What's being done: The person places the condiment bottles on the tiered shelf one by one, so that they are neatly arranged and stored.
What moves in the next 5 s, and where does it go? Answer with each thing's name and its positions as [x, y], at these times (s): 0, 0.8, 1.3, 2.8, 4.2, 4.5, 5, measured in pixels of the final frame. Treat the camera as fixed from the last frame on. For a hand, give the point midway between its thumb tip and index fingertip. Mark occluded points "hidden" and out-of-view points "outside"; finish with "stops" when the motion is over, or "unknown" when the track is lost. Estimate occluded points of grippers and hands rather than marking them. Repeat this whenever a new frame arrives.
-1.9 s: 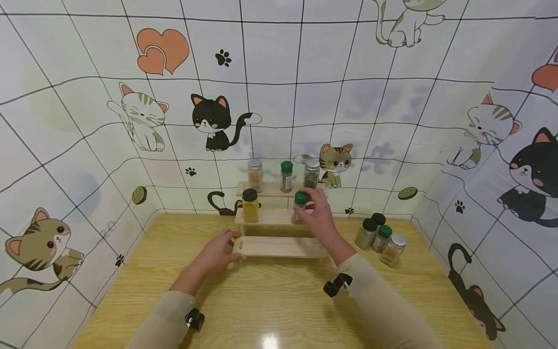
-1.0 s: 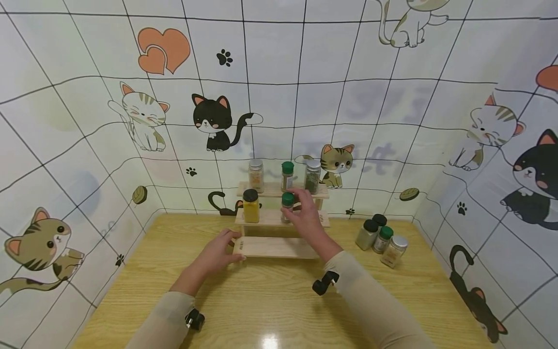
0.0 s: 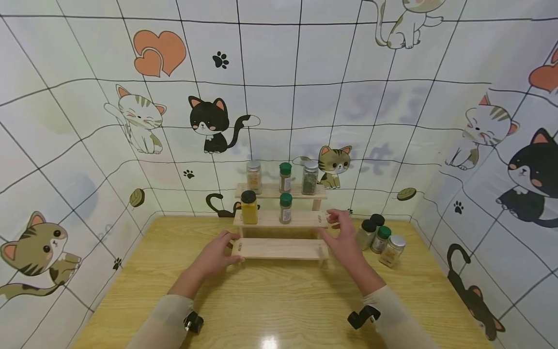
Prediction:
silver-capped spice jar: [392, 251] [392, 251] [393, 250] [377, 235] [318, 208] [313, 208] [311, 209]
right hand: [326, 220] [402, 237] [399, 242] [380, 229] [319, 203] [314, 202] [312, 203]

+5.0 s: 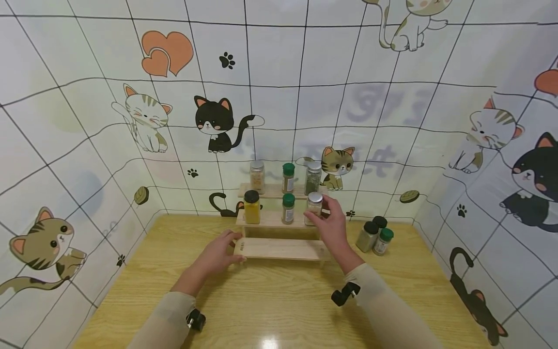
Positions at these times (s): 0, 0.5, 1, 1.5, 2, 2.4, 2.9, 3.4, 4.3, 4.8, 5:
green-capped spice bottle: [384, 241] [384, 241] [384, 241] [384, 241] [385, 242] [385, 242] [367, 240] [339, 240] [288, 239] [264, 236] [257, 237]
right hand: [315, 204] [324, 212] [370, 224] [390, 231] [389, 234] [390, 236] [370, 233] [341, 234] [287, 233] [263, 231] [256, 231]

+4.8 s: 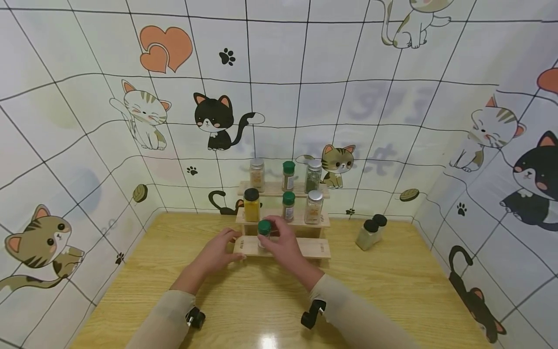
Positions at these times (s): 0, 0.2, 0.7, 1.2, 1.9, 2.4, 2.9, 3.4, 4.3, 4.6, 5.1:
green-capped spice bottle: [264, 235] [257, 235] [251, 236] stops
black-capped jar of greenish spice: [367, 235] [367, 235] [367, 235] [367, 235] [367, 235] [367, 235] [367, 235] [367, 235] [366, 238] [365, 238] [354, 236]
right hand: [263, 229] [256, 229] [249, 230] [249, 232] [276, 244] [316, 251] [364, 238] [375, 228] [368, 230] [367, 230] [356, 230]

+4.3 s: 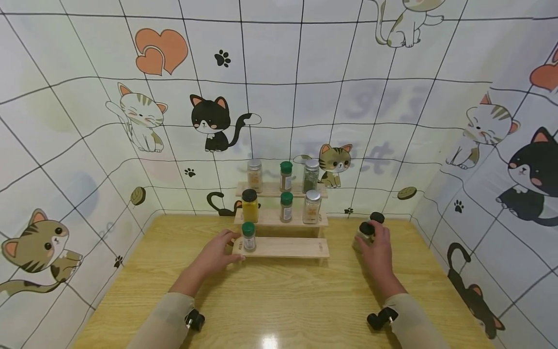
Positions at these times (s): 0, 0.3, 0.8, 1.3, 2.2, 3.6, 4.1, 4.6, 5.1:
black-capped jar of greenish spice: [364, 237] [362, 237] [352, 235] [335, 235] [294, 237] [285, 238] stops
right hand: [367, 229] [365, 229] [354, 229] [335, 229] [295, 230] [287, 231] [311, 234] [350, 227] [383, 221]

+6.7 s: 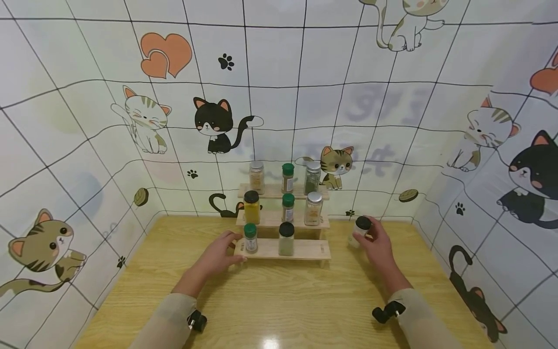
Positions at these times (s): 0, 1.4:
black-capped jar of white powder: [359, 232] [318, 239]
right hand: [362, 225] [320, 233]

